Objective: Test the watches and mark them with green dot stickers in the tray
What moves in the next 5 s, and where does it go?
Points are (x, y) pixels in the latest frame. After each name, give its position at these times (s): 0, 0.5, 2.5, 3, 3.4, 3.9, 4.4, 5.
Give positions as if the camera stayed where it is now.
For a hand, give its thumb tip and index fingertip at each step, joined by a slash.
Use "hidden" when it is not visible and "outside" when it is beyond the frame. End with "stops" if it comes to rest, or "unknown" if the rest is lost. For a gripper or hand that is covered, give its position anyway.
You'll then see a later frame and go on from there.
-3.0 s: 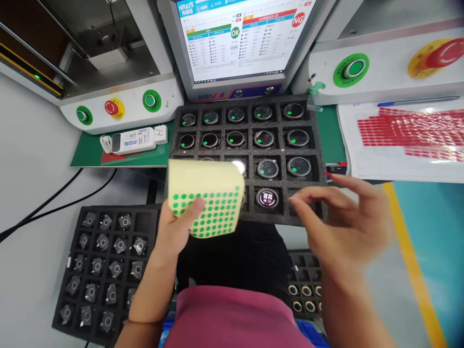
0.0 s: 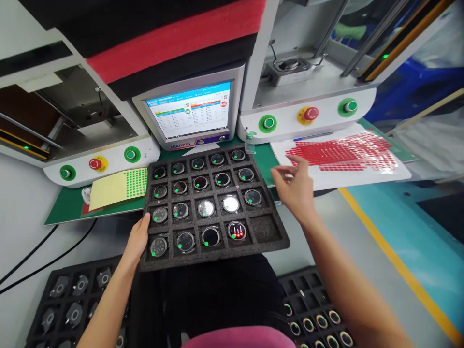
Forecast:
round black watch: (288, 65) (288, 65) (282, 68) (285, 60) (279, 107) (219, 209) (190, 225) (197, 224)
right hand: (267, 170)/(282, 159) (258, 139)/(272, 125) (281, 47)/(285, 45) (285, 64)/(303, 22) (286, 98)/(283, 75) (229, 215)/(220, 170) (228, 225)/(246, 193) unknown

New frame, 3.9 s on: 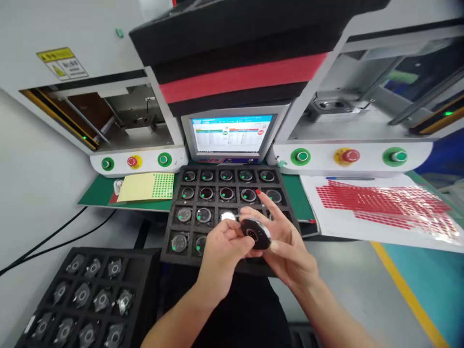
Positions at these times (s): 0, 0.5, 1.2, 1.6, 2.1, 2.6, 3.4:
round black watch: (255, 233) (211, 245) (214, 245) (211, 249) (208, 242) (203, 241) (210, 257)
left hand: (261, 234)/(247, 232) (223, 237)/(219, 240) (219, 234)/(239, 244) (218, 236)/(242, 237) (228, 243)/(239, 239) (226, 242)/(235, 237) (229, 263)/(239, 248)
right hand: (270, 244)/(261, 195) (263, 252)/(288, 226) unknown

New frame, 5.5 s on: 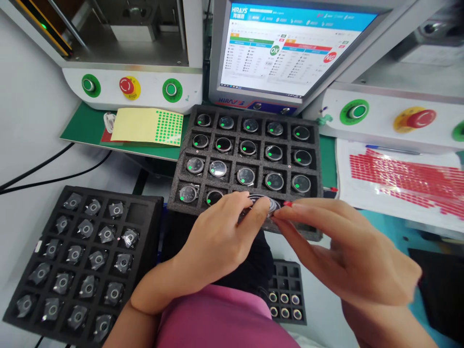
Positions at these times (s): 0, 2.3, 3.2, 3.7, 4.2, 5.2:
bunch of red sticker sheets: (410, 181) (410, 181) (410, 181) (410, 181) (434, 171) (436, 187)

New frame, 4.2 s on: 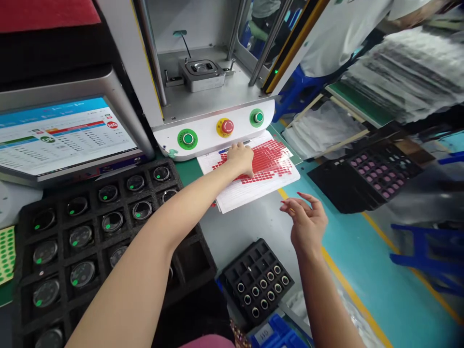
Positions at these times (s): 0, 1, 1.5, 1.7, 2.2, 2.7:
bunch of red sticker sheets: (261, 161) (270, 170) (275, 179) (274, 179) (271, 175) (279, 173)
left hand: (253, 180)/(246, 153) (262, 182)/(254, 156) (270, 171)/(263, 163) (270, 172)/(263, 169) (266, 170)/(263, 171) (264, 181)/(268, 167)
right hand: (289, 198)/(299, 197) (280, 188)/(299, 189) (287, 192)/(314, 195) (286, 193)/(308, 195) (314, 197)/(327, 198) (291, 208)/(290, 208)

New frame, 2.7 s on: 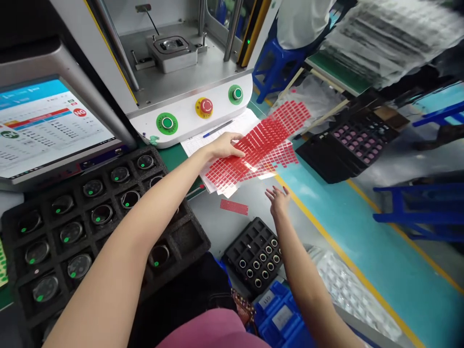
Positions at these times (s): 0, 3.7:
bunch of red sticker sheets: (260, 147) outside
left hand: (246, 157)/(250, 144) outside
right hand: (278, 183)/(277, 183) (253, 213)/(255, 209)

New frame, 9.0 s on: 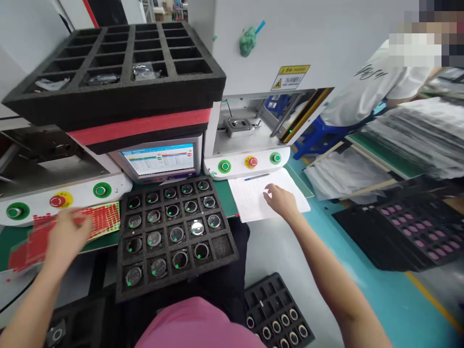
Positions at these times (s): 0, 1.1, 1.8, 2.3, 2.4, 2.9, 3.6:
bunch of red sticker sheets: (58, 235) (74, 228) stops
blue pen: (256, 177) (294, 207) (287, 178) (286, 177) stops
left hand: (116, 206)/(114, 199) (278, 220)/(277, 215) (253, 191)/(249, 186) stops
right hand: (261, 193)/(265, 190) (282, 210)/(291, 201) (269, 167)/(266, 169) stops

